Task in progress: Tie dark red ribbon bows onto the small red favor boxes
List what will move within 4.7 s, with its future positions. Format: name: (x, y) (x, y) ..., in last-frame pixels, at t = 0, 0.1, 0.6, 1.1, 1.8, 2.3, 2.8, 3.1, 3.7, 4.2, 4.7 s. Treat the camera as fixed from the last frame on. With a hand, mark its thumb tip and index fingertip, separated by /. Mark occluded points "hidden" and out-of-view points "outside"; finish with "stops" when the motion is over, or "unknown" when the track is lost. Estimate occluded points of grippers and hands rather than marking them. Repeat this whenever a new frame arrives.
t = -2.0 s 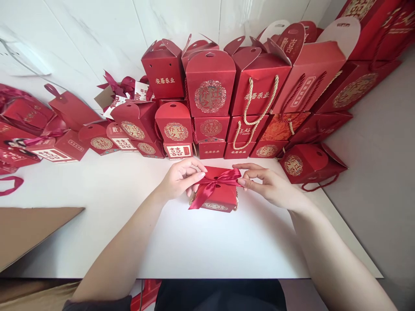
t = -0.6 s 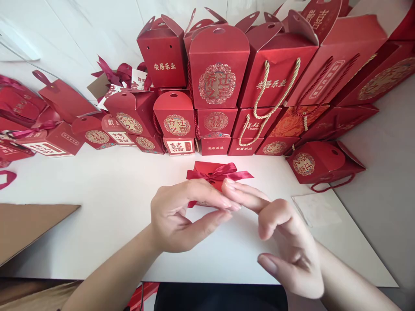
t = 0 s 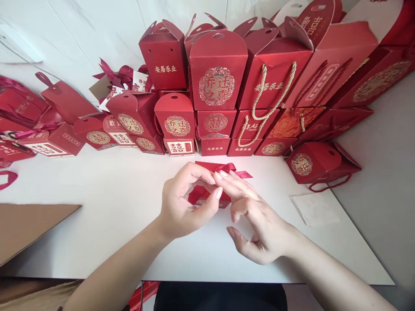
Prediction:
left hand: (218, 193)/(214, 186) (216, 192)/(218, 187) (218, 186)/(223, 182) (217, 187)/(222, 191) (219, 187)/(222, 182) (216, 184)/(223, 186) (216, 184)/(216, 192) (215, 186)/(218, 192) (236, 211)/(231, 220) stops
right hand: (235, 228)/(234, 227) (233, 225)/(233, 224) (229, 208)/(225, 209) (227, 208)/(217, 204) (229, 213)/(225, 215) (228, 204)/(224, 208) (230, 209)/(223, 211) (231, 210)/(224, 215) (242, 210)/(255, 207) (244, 207)/(258, 208) (240, 209)/(256, 213)

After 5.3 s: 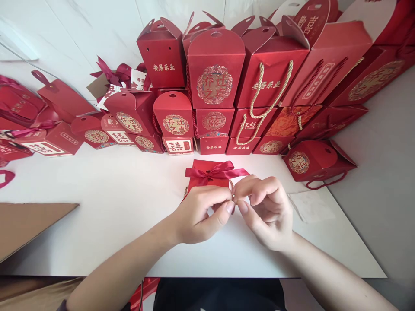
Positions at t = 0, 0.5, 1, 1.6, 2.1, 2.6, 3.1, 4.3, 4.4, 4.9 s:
left hand: (232, 209)/(229, 219) (229, 203)/(226, 214) (229, 201)/(224, 212) (229, 199)/(225, 210) (229, 199)/(225, 209) (229, 198)/(224, 209) (228, 199)/(223, 210) (220, 197)/(211, 207) (221, 198)/(211, 206) (218, 195)/(211, 204)
right hand: (240, 206)/(255, 208) (240, 205)/(254, 210) (239, 203)/(253, 210) (239, 205)/(250, 214) (238, 203)/(249, 210) (238, 206)/(248, 213) (238, 206)/(247, 213) (230, 213)/(226, 222) (230, 213)/(226, 222) (230, 209)/(225, 217)

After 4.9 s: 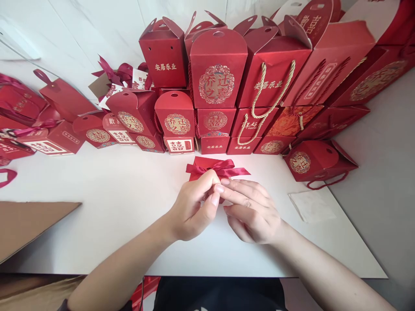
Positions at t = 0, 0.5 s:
left hand: (220, 194)/(212, 203) (195, 164)/(199, 168)
right hand: (231, 208)/(227, 216) (242, 185)/(241, 174)

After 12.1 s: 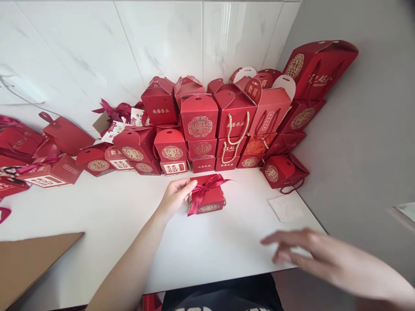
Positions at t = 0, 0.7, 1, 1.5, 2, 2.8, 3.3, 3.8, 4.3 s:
small red favor box with dark red ribbon bow: (207, 194) (190, 189) (190, 190) (193, 192) (199, 201) (203, 199) (203, 200) (201, 202) (193, 203)
left hand: (196, 182)/(189, 195) (185, 180)/(178, 191) (190, 185)/(182, 193) (194, 187)/(181, 193) (196, 204)/(187, 199) (204, 195)/(200, 196) (203, 198)/(199, 196) (196, 191)/(183, 194) (188, 187)/(175, 196)
right hand: (280, 252)/(269, 241) (187, 198)/(188, 197) (186, 202)/(190, 210) (185, 217)/(189, 220) (208, 185)/(211, 193) (208, 181)/(214, 191) (204, 182)/(210, 188) (204, 181)/(209, 184) (204, 199)/(212, 199)

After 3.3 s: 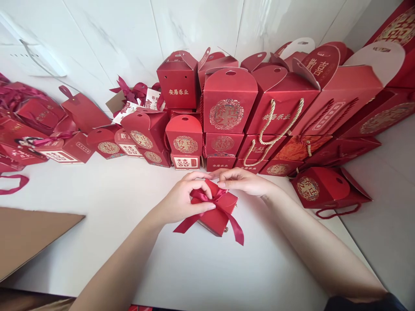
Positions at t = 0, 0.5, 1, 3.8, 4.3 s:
small red favor box with dark red ribbon bow: (215, 208) (213, 210) (202, 210) (201, 205) (199, 207)
left hand: (215, 205)/(211, 201) (208, 194)/(191, 195) (199, 187)/(181, 196) (194, 188)/(182, 198) (191, 186)/(178, 197)
right hand: (220, 186)/(225, 193) (221, 184)/(225, 189) (217, 207)/(227, 209) unknown

